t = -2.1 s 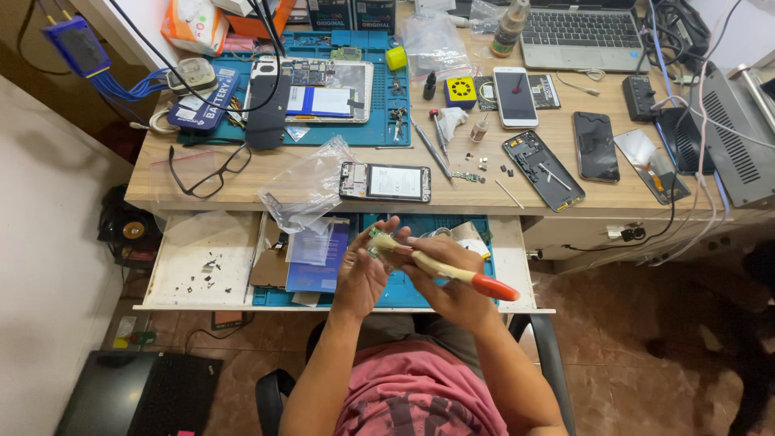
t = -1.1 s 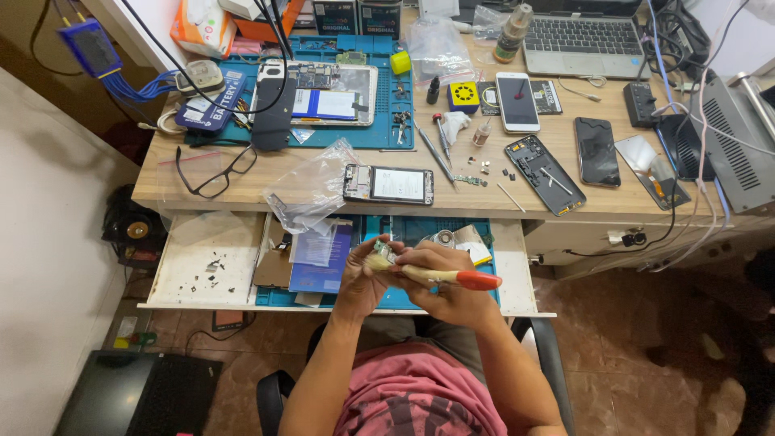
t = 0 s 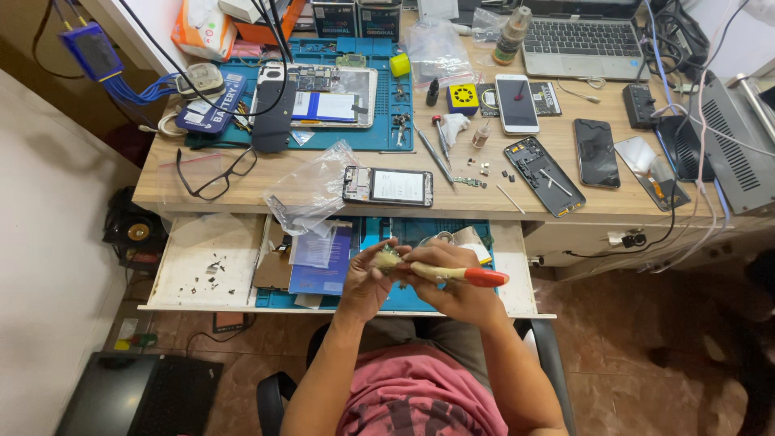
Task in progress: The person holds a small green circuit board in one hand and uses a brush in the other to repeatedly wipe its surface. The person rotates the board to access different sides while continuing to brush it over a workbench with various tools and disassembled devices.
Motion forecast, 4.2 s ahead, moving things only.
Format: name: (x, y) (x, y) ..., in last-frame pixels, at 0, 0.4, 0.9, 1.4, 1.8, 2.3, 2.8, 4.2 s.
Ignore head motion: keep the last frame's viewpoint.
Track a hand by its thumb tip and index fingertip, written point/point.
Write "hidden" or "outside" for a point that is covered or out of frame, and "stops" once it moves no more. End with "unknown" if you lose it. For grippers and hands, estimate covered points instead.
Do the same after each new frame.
paintbrush with red-tipped handle: (438, 270) (453, 258) (443, 259) (443, 260) (435, 267) (446, 267) (433, 265) (457, 276)
left hand: (378, 272)/(393, 240) (376, 271)/(390, 242) (375, 266)/(391, 236) (372, 263)/(389, 235) (368, 257)/(385, 225) (372, 258)/(390, 232) (372, 259)/(391, 230) (367, 253)/(386, 224)
right hand: (409, 272)/(402, 262) (419, 263)/(417, 245) (414, 267)/(411, 255) (407, 262)/(406, 247) (410, 275)/(408, 263) (407, 264)/(404, 246) (408, 275)/(406, 262) (421, 278)/(417, 264)

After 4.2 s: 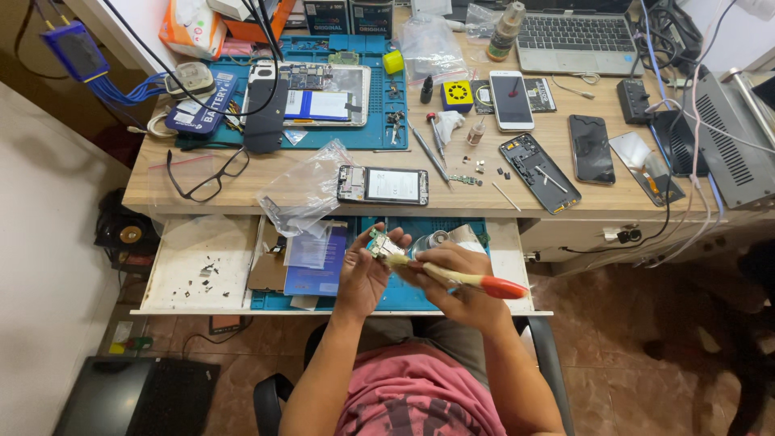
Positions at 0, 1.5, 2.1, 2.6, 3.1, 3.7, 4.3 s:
small green circuit board: (383, 246) (382, 273) (385, 272) (389, 271) (395, 268) stops
paintbrush with red-tipped handle: (453, 275) (436, 276) (435, 273) (458, 258) (472, 241) (457, 255) (455, 258)
left hand: (363, 253)/(381, 223) (375, 257)/(399, 246) (371, 255)/(400, 244) (371, 256)/(404, 245) (380, 263)/(403, 237) stops
right hand: (416, 277)/(412, 264) (407, 275)/(405, 266) (407, 272)/(403, 266) (423, 265)/(429, 246) (440, 246)/(446, 226) (424, 256)/(432, 234) (414, 263)/(422, 242)

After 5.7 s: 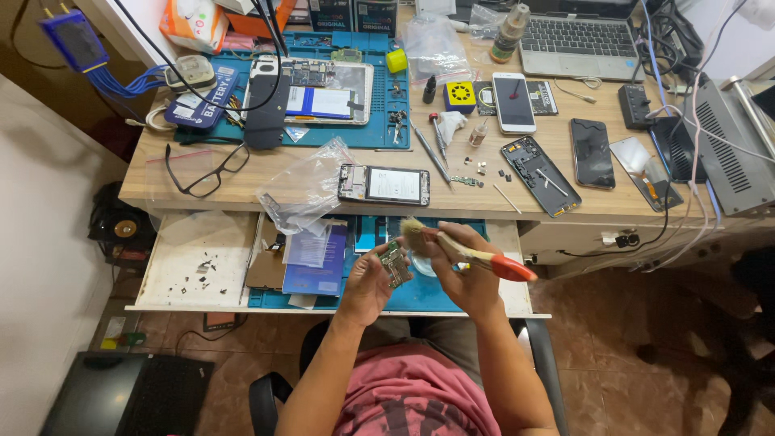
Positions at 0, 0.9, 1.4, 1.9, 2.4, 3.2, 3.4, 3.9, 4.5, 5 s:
small green circuit board: (394, 264) (390, 255) (385, 247) (383, 246) (389, 257) stops
paintbrush with red-tipped handle: (466, 252) (451, 257) (450, 258) (440, 265) (449, 269) (439, 269) (458, 255) (455, 262) stops
left hand: (373, 258)/(400, 241) (370, 250)/(391, 228) (369, 252)/(385, 223) (372, 258)/(378, 225) (372, 263)/(383, 236) (380, 252)/(393, 231) (382, 255)/(390, 236) stops
right hand: (431, 243)/(440, 225) (421, 255)/(428, 234) (416, 259)/(419, 241) (413, 268)/(409, 254) (417, 264)/(421, 246) (407, 262)/(407, 245) (422, 246)/(428, 227) (420, 251)/(421, 237) (424, 248)/(427, 233) (419, 253)/(419, 239)

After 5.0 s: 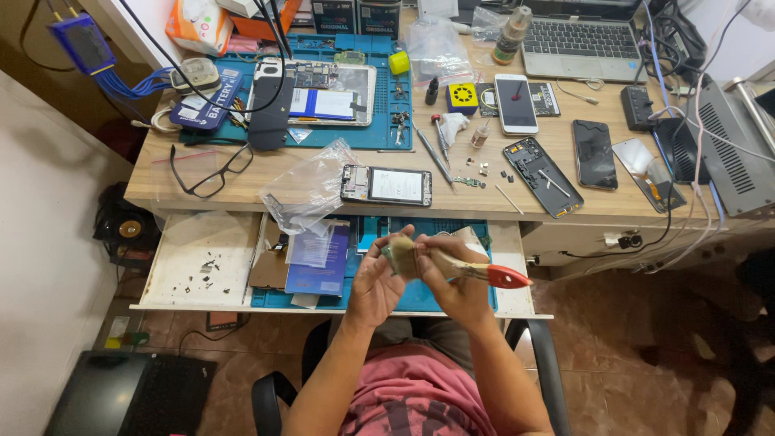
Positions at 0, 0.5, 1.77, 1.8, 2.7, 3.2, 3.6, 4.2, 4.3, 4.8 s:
left hand: (384, 257)/(395, 240) (385, 259)/(396, 240) (382, 256)/(397, 237) (381, 256)/(398, 237) (370, 257)/(393, 239) (370, 254)/(397, 239) (368, 254)/(390, 235) (371, 253)/(384, 228) stops
right hand: (422, 254)/(421, 240) (411, 266)/(409, 254) (420, 263)/(420, 248) (414, 269)/(412, 254) (431, 248)/(436, 233) (411, 265)/(417, 247) (423, 255)/(426, 245) (423, 262)/(425, 253) (432, 249)/(438, 236) (430, 258)/(433, 248)

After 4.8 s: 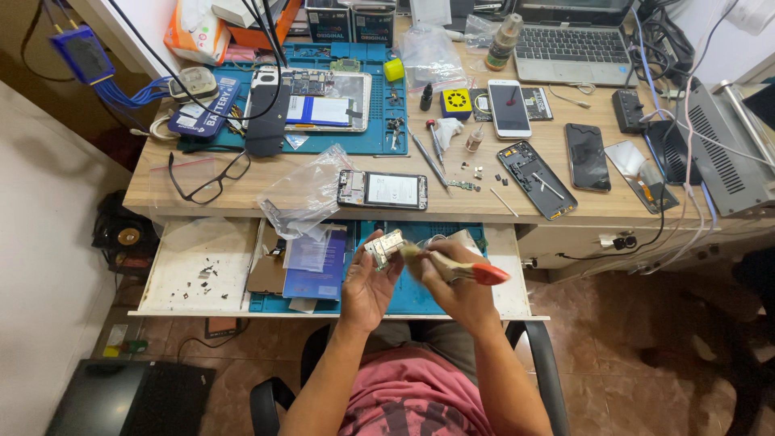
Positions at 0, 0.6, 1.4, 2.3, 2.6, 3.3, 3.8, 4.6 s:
paintbrush with red-tipped handle: (453, 264) (442, 274) (443, 267) (443, 274) (449, 276) (462, 277) (448, 286) (457, 274)
left hand: (367, 254)/(378, 231) (376, 262)/(387, 236) stops
right hand: (426, 259)/(428, 249) (410, 273)/(411, 262) (409, 262)/(410, 246) (407, 276)/(408, 265) (413, 272)/(414, 260) (426, 270)/(430, 254) (413, 285)/(412, 274) (423, 267)/(426, 249)

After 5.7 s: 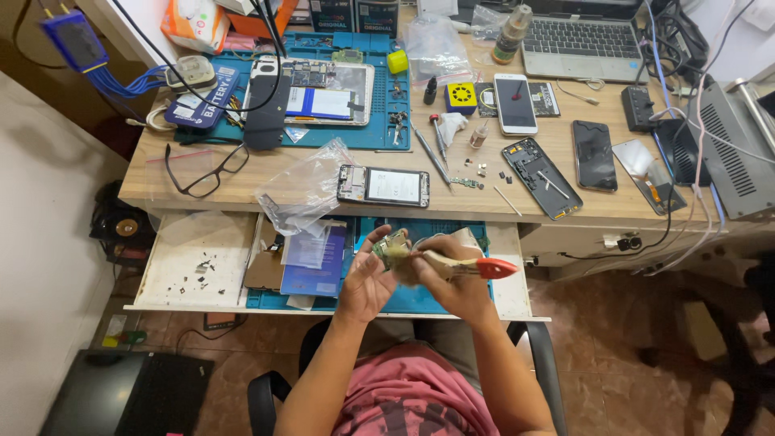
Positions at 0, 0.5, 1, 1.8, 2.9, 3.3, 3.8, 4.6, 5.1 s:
paintbrush with red-tipped handle: (451, 263) (455, 260) (456, 255) (459, 260) (449, 268) (470, 255) (491, 259) (470, 261) (462, 277)
right hand: (418, 256)/(416, 248) (424, 257)/(425, 249) (430, 253)/(430, 243) (431, 256)/(432, 245) (416, 267)/(411, 258) (443, 249)/(442, 240) (459, 245)/(470, 227) (447, 254)/(453, 234) (426, 281)/(433, 259)

